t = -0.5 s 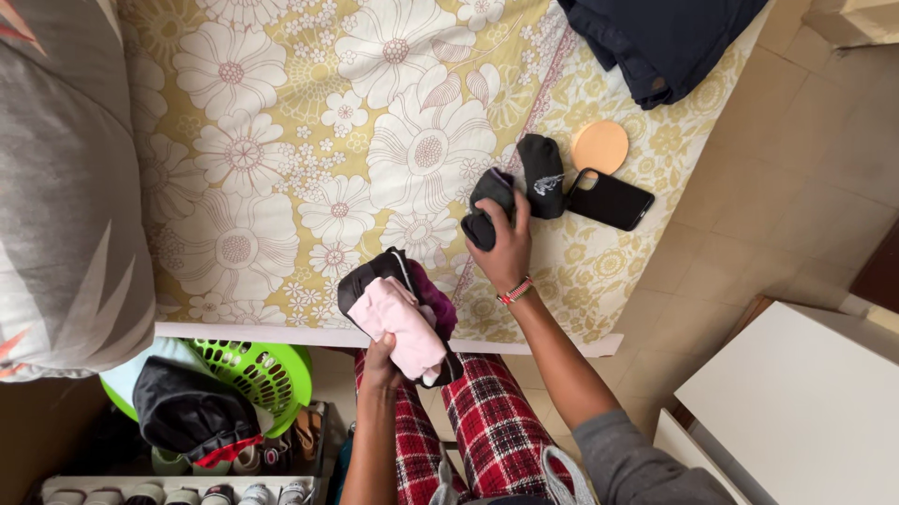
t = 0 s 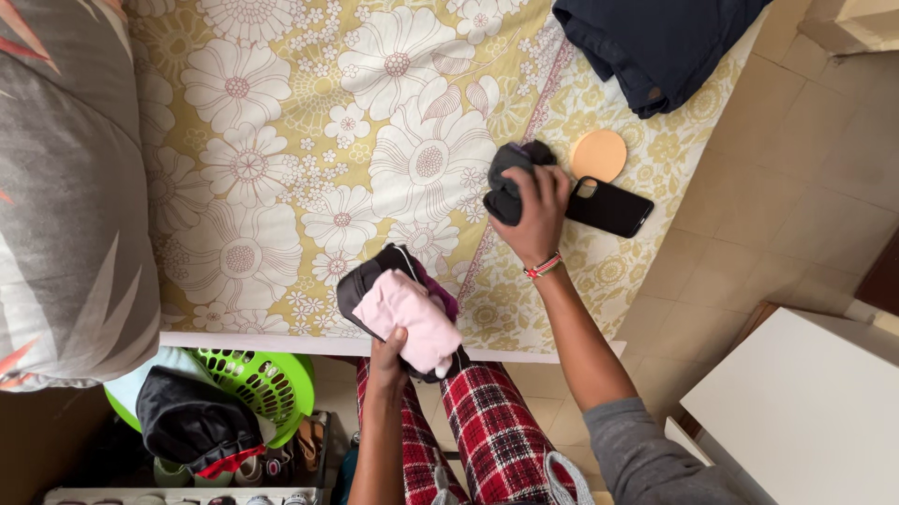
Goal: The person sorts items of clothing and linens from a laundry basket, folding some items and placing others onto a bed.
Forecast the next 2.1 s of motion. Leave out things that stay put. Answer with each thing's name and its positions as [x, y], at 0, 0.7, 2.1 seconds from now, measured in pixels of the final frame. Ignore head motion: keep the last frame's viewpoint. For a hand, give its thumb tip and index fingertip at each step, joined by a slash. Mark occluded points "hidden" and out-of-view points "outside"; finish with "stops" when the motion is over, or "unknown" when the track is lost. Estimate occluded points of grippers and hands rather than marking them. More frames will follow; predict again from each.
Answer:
bundle of pink, black and purple clothes: [402, 311] [422, 305] outside
dark gray rolled socks: [506, 184] [483, 334] hidden
black rolled socks with white logo: [539, 163] [491, 288] hidden
left hand: [402, 330]/[400, 304] [435, 297]/[421, 264] outside
right hand: [492, 206]/[510, 175] [488, 324]/[499, 280] [726, 34]/[733, 2]

